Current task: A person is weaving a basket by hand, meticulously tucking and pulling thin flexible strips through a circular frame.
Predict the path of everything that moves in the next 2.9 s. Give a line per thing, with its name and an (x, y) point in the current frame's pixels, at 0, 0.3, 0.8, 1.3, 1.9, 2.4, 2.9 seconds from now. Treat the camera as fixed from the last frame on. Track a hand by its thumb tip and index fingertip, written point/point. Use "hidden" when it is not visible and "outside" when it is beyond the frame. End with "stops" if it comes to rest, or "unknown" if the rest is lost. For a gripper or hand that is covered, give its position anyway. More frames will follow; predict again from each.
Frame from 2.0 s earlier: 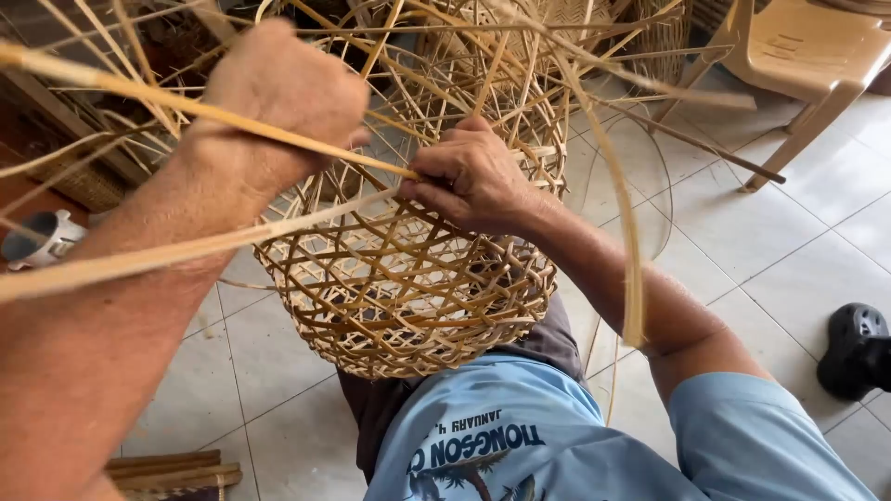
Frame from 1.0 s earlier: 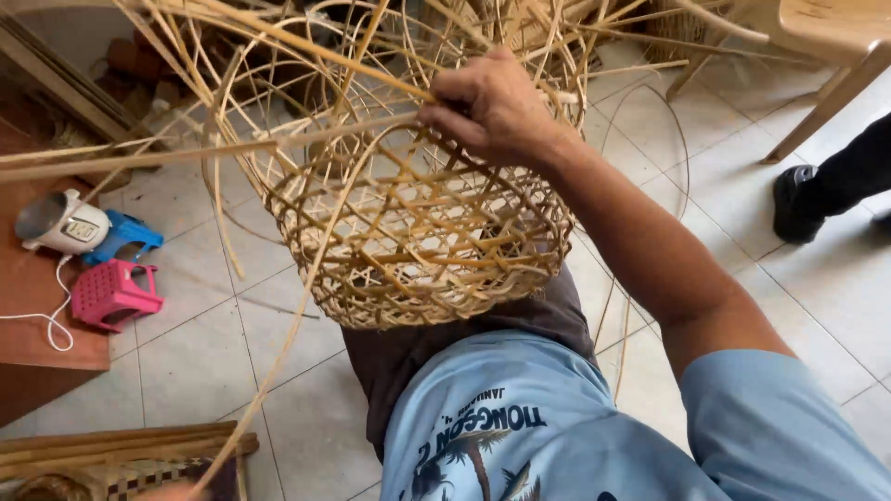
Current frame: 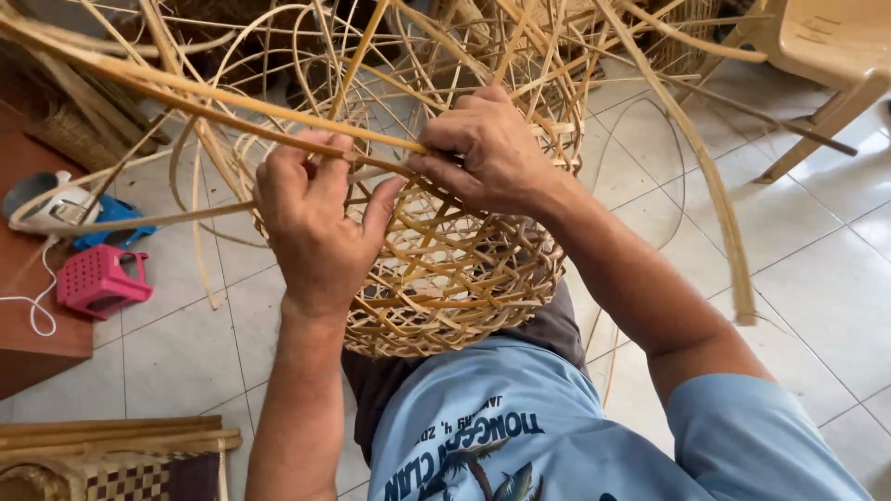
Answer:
left hand: (401, 174)/(355, 137) (421, 178)/(395, 166) (430, 186)/(401, 175) (421, 192)/(400, 184) (402, 181)/(367, 176) (403, 184)/(393, 188) (385, 155)/(374, 176)
right hand: (407, 161)/(436, 170) (410, 163)/(436, 173) (451, 148)/(436, 153) (445, 130)/(450, 145) (438, 190)/(433, 157) (423, 194)/(419, 171) (402, 186)/(403, 169)

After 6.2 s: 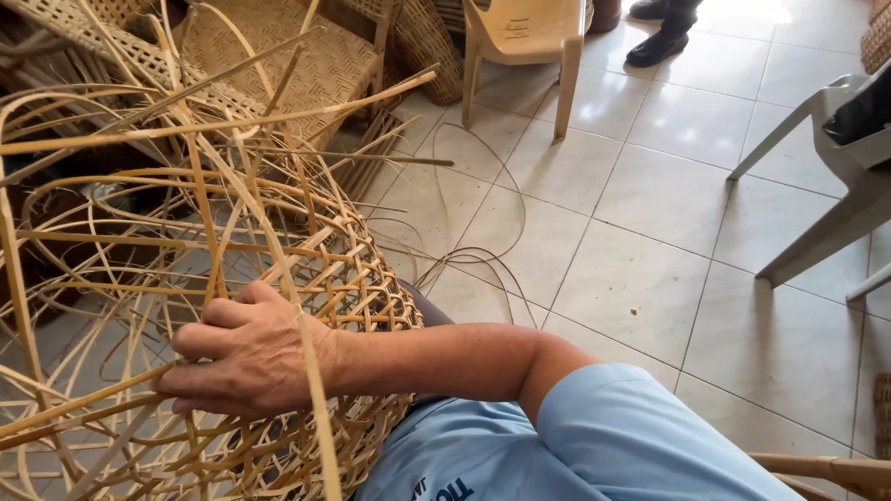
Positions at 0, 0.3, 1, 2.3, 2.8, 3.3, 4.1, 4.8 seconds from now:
partly woven rattan basket: (244, 383) (239, 392) (227, 414) (211, 443) (207, 454) (219, 440) (196, 448) (205, 440)
right hand: (179, 406)/(161, 379) (171, 409)/(152, 384) (170, 406)/(155, 382) (194, 415)/(157, 391) (201, 373)/(196, 354) (201, 323)/(218, 312) (180, 385)/(139, 363) (150, 407)/(197, 372)

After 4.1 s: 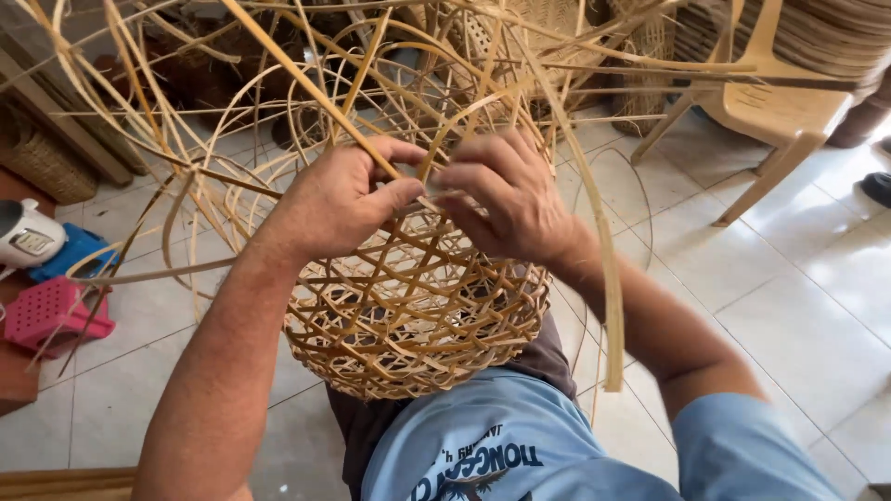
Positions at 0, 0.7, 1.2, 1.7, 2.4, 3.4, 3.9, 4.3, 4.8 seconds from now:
partly woven rattan basket: (411, 264) (412, 264) (418, 264) (403, 261) (412, 259) (420, 261) (437, 251) (442, 247) (436, 254)
left hand: (417, 187)/(425, 168) (414, 177)/(414, 179) (424, 179)/(409, 176) (346, 143)/(393, 63) (440, 100)/(429, 101) (248, 208)/(297, 122) unknown
right hand: (432, 210)/(423, 174) (394, 214)/(425, 211) (406, 206)/(429, 207) (396, 208)/(415, 222) (397, 200)/(425, 217) (402, 203)/(412, 219) (414, 200)/(440, 210) (411, 191)/(435, 209) (410, 203)/(438, 218)

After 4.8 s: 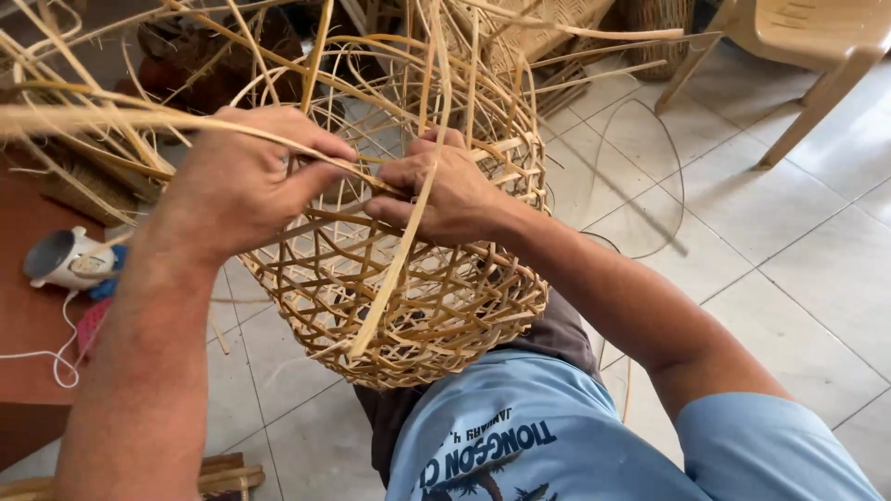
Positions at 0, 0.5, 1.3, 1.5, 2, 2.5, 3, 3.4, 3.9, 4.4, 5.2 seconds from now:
left hand: (338, 166)/(349, 151) (355, 172)/(348, 166) (401, 260)/(348, 169) (401, 254)/(351, 169) (411, 245)/(351, 191) (337, 196)/(335, 194) (367, 187)/(363, 170) (386, 187)/(337, 183) (425, 244)/(362, 209) (416, 244)/(361, 206) (409, 249)/(385, 176)
right hand: (368, 204)/(403, 214) (356, 200)/(374, 193) (372, 162)/(386, 184) (378, 158)/(393, 179) (390, 155)/(384, 147) (390, 212)/(398, 205) (398, 213)/(424, 219) (395, 203)/(426, 215) (389, 202)/(421, 206) (385, 204)/(410, 207) (399, 204)/(418, 190)

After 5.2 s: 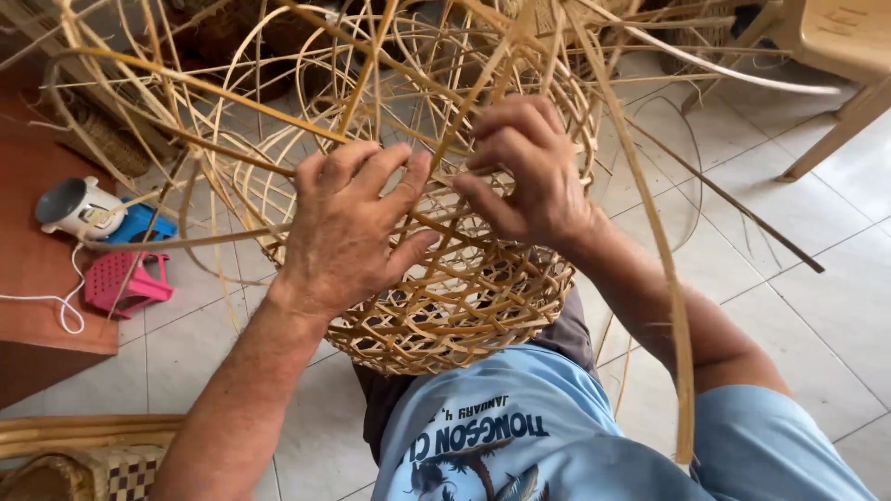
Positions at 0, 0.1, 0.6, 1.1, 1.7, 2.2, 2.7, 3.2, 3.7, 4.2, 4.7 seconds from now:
left hand: (444, 237)/(430, 159) (449, 236)/(437, 171) (386, 216)/(337, 173) (387, 222)/(356, 204) (394, 287)/(343, 229) (463, 267)/(425, 196) (443, 260)/(429, 181) (442, 258)/(432, 198) (449, 254)/(439, 195) (446, 247)/(430, 214) (485, 261)/(438, 196)
right hand: (443, 190)/(464, 178) (420, 228)/(426, 169) (411, 255)/(395, 172) (398, 239)/(436, 194) (405, 264)/(452, 222) (480, 228)/(516, 202) (459, 233)/(505, 201) (463, 238)/(503, 202) (461, 231)/(499, 199) (453, 237)/(500, 204) (450, 241)/(490, 199)

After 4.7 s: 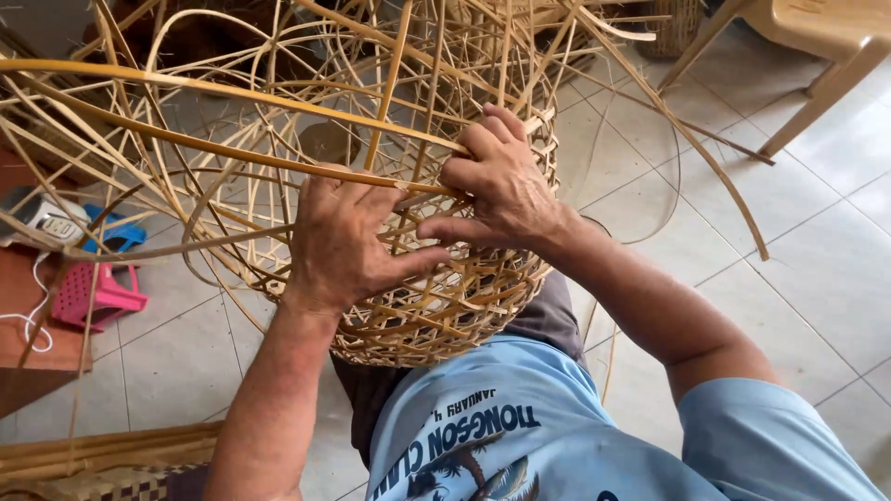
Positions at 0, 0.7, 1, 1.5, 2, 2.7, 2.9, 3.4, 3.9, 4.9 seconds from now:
partly woven rattan basket: (411, 239) (400, 241) (392, 245) (391, 242) (412, 238) (416, 241) (405, 245) (393, 248) (401, 240) (401, 246)
left hand: (458, 258)/(407, 193) (453, 260)/(395, 205) (438, 258)/(397, 198) (445, 250)/(400, 194) (446, 258)/(393, 197) (451, 258)/(395, 197) (444, 262)/(395, 193) (438, 262)/(400, 186) (440, 252)/(386, 166) (208, 241)/(206, 212)
right hand: (420, 240)/(460, 195) (506, 235)/(528, 131) (432, 247)/(440, 148) (398, 220)/(388, 138) (548, 150)/(540, 113) (499, 150)/(502, 130) (499, 148)/(509, 141) (425, 208)/(410, 169) (390, 221)/(375, 187) (403, 205)/(400, 193)

